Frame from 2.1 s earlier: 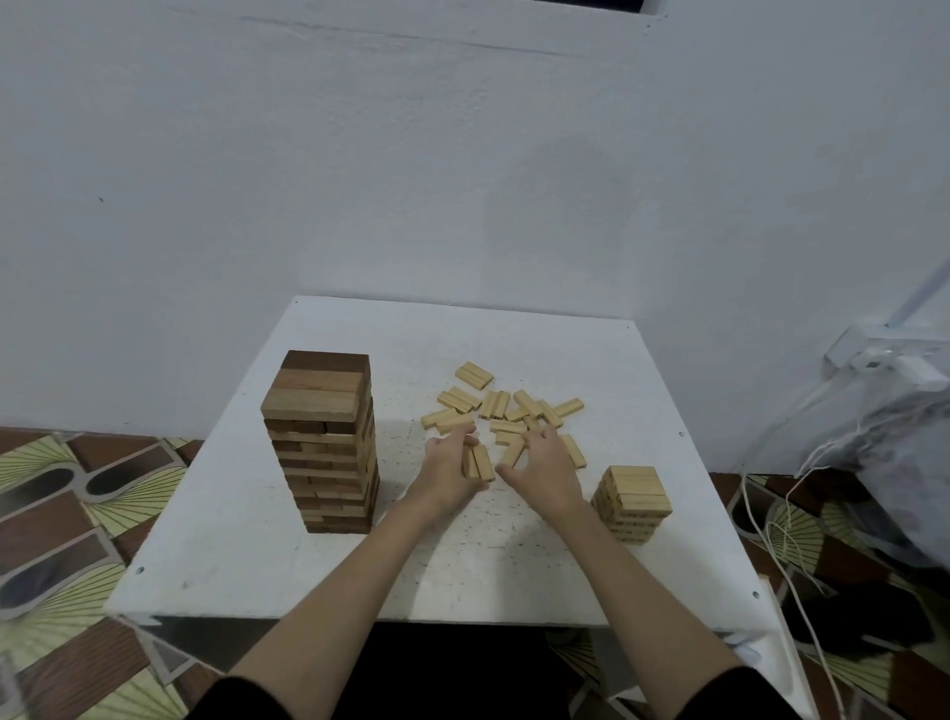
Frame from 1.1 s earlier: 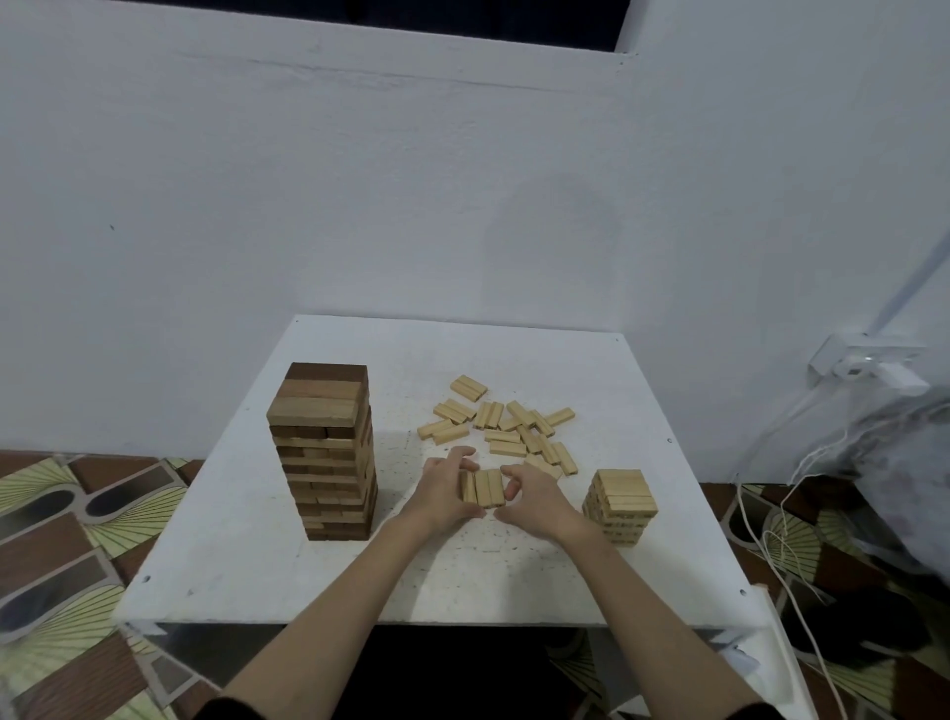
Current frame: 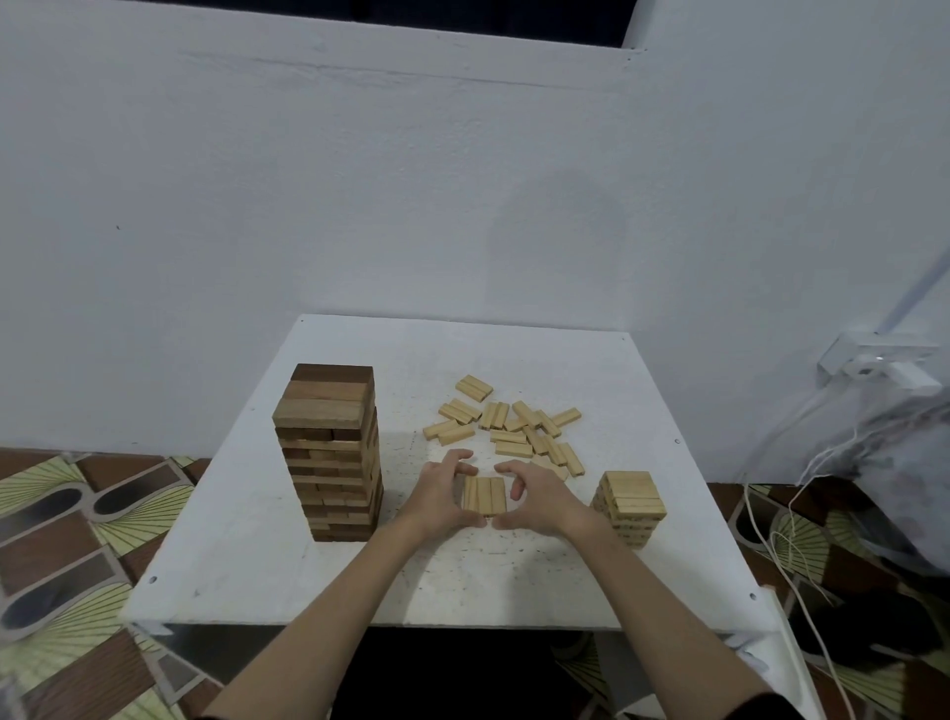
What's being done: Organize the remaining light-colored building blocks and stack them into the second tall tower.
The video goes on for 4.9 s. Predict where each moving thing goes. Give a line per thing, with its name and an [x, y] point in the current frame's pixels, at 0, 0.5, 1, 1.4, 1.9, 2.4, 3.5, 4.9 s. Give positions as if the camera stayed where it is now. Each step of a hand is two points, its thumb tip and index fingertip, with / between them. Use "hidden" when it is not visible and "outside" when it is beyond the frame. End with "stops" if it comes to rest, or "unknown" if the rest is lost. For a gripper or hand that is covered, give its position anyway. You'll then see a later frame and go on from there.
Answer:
row of three light wooden blocks: [484, 494] [486, 495] [487, 488] [511, 455] [615, 466] [638, 486] stops
left hand: [489, 520]/[472, 451] [491, 518]/[473, 451] [494, 513]/[472, 442] [518, 481]/[497, 407] [635, 493]/[595, 403] [664, 508]/[617, 420] [640, 524]/[614, 427] [660, 519]/[625, 425]
right hand: [487, 519]/[491, 463] [482, 517]/[486, 467] [484, 514]/[485, 471] [514, 482]/[508, 433] [623, 493]/[612, 443] [646, 513]/[633, 461] stops

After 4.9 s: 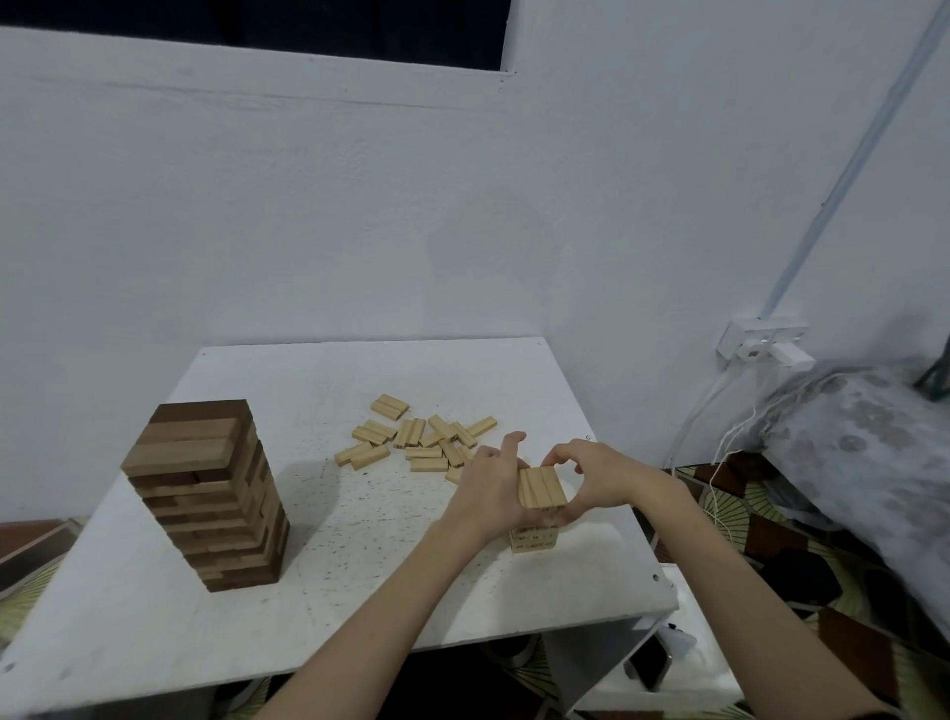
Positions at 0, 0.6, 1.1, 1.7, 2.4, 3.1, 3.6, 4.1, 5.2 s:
left hand: [559, 516]/[524, 429] [497, 439]/[479, 403] [388, 481]/[392, 463] [370, 468]/[368, 441] [397, 521]/[393, 471] [405, 527]/[390, 461] [384, 520]/[368, 477] [380, 517]/[364, 481] [382, 517]/[363, 487]
right hand: [550, 519]/[537, 464] [529, 480]/[528, 435] [429, 482]/[422, 475] [440, 510]/[429, 480] [436, 492]/[416, 477] [432, 517]/[422, 469] [417, 511]/[415, 471] [427, 503]/[419, 475] [424, 503]/[419, 484]

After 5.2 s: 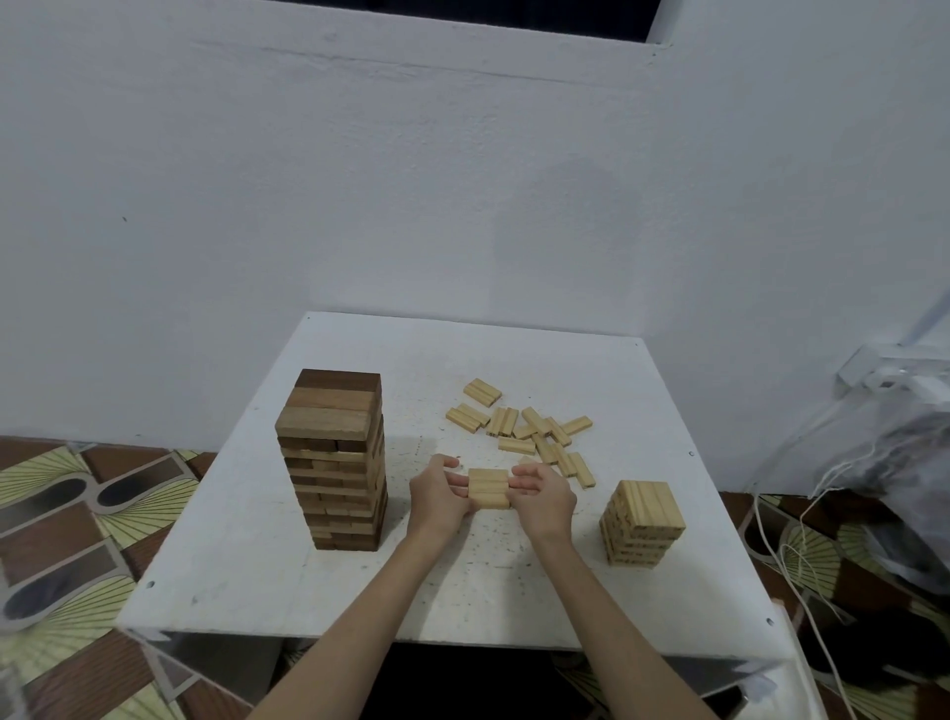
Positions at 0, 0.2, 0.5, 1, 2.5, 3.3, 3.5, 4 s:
row of three light wooden blocks: [488, 488] [489, 488] [491, 479] [525, 435] [659, 498] stops
left hand: [476, 505]/[458, 471] [478, 505]/[457, 470] [482, 490]/[457, 454] [512, 450]/[486, 407] [654, 519]/[616, 464] [654, 515]/[613, 460] [649, 511]/[602, 434] [659, 547]/[635, 438]
right hand: [517, 497]/[514, 477] [516, 497]/[515, 476] [516, 487]/[519, 464] [552, 445]/[556, 416] [685, 513]/[692, 482] [691, 508]/[690, 477] [722, 486]/[709, 446] [669, 546]/[644, 437]

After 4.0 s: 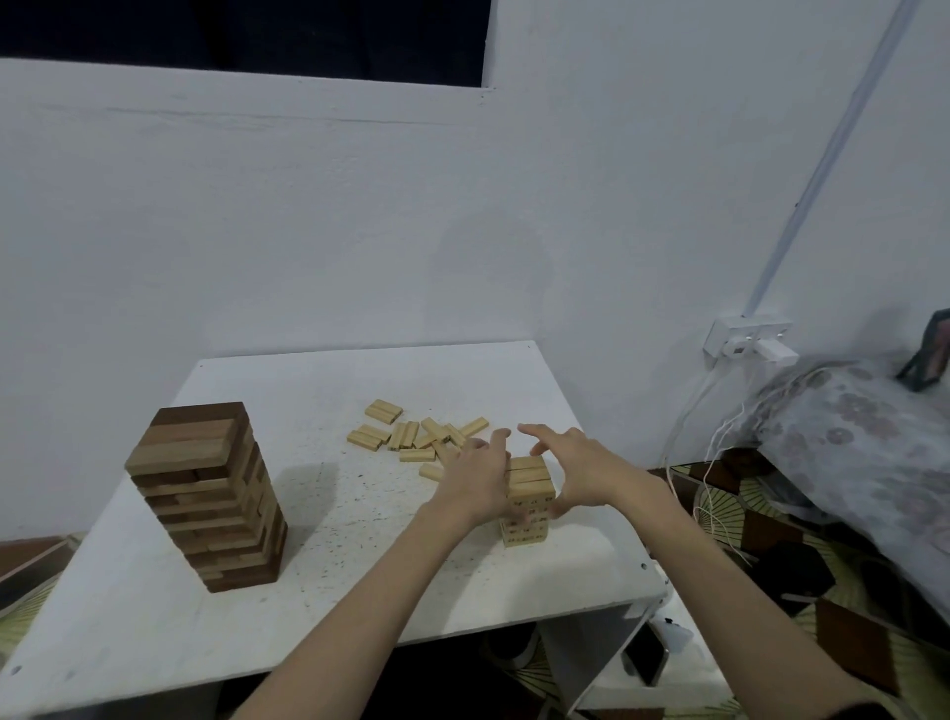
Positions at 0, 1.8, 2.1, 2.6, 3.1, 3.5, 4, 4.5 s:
row of three light wooden blocks: hidden hidden hidden hidden hidden hidden [438, 463] [399, 480]
left hand: [534, 518]/[508, 426] [498, 468]/[519, 450] [498, 472]/[531, 455] [495, 456]/[507, 443] [378, 484]/[386, 469] [405, 473]/[416, 453] [434, 474]/[434, 440] [395, 475]/[383, 465]
right hand: [546, 516]/[517, 424] [591, 455]/[555, 447] [588, 459]/[564, 450] [592, 441]/[556, 436] [437, 462]/[420, 455] [446, 487]/[437, 443] [449, 487]/[444, 438] [445, 482]/[439, 450]

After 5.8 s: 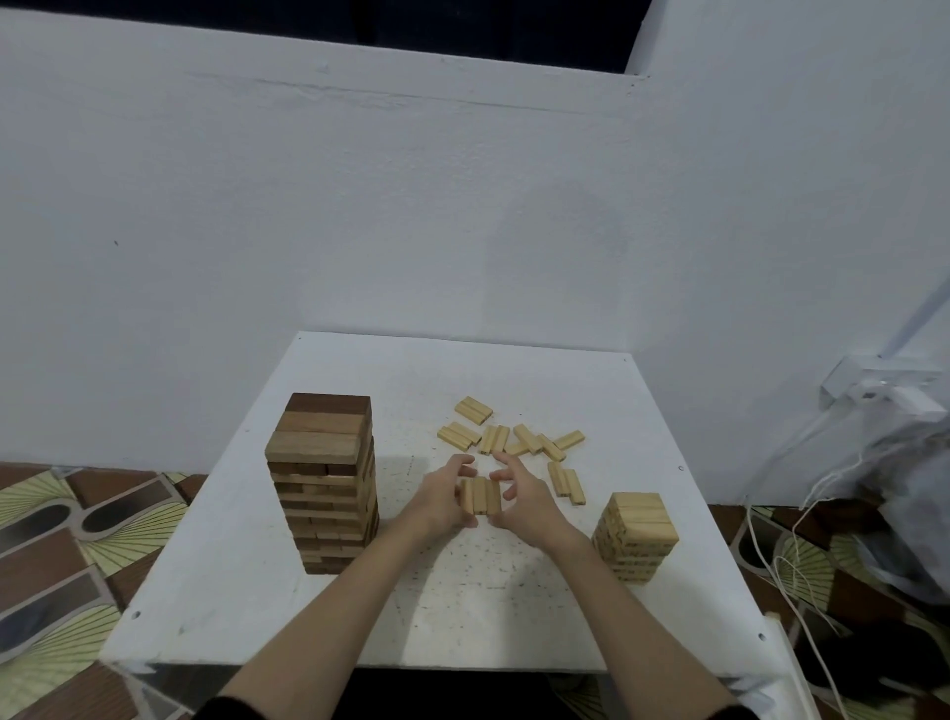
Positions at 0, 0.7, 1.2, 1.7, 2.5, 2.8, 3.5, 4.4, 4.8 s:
row of three light wooden blocks: [479, 496] [479, 501] [478, 502] [488, 478] [619, 477] [651, 502] [646, 509] stops
left hand: [477, 522]/[473, 460] [480, 527]/[472, 463] [481, 529]/[469, 461] [493, 506]/[474, 434] [628, 502]/[594, 411] [673, 528]/[618, 430] [668, 533]/[617, 439] [659, 544]/[624, 441] [662, 548]/[621, 444]
right hand: [487, 517]/[493, 454] [480, 526]/[487, 458] [477, 528]/[485, 458] [488, 502]/[493, 430] [623, 503]/[618, 416] [661, 530]/[650, 441] [654, 535]/[645, 450] [657, 546]/[644, 450] [651, 546]/[638, 448]

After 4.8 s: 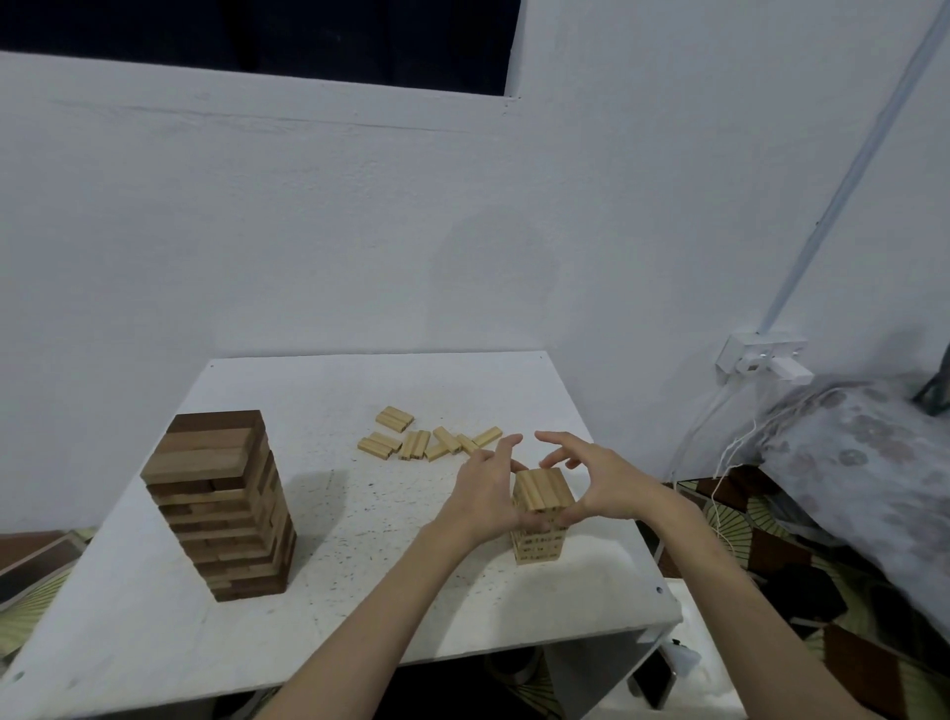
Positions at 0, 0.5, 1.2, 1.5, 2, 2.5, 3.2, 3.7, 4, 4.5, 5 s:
pile of loose light wooden blocks: [429, 444] [429, 444] [429, 444] [429, 444] [429, 444] [433, 441] [398, 490] [400, 502] [394, 506] [404, 509] [403, 507]
light wooden block: [398, 414] [398, 414] [398, 414] [398, 414] [398, 414] [396, 412] [397, 420] [399, 420] [409, 463] [416, 481] [416, 481]
left hand: [558, 520]/[519, 430] [559, 518]/[519, 426] [503, 451]/[475, 400] [409, 469]/[406, 440] [388, 480]/[397, 463] [423, 433]/[408, 407] [392, 488]/[383, 458] [361, 507]/[368, 464] [360, 494]/[366, 469] [369, 543]/[367, 488] [359, 558]/[374, 496]
right hand: [550, 521]/[536, 432] [545, 521]/[531, 434] [542, 482]/[529, 414] [462, 467]/[449, 442] [453, 493]/[452, 458] [447, 438]/[465, 416] [408, 484]/[408, 470] [399, 429]/[394, 417] [416, 472]/[409, 453] [413, 540]/[399, 525] [352, 576]/[389, 553]

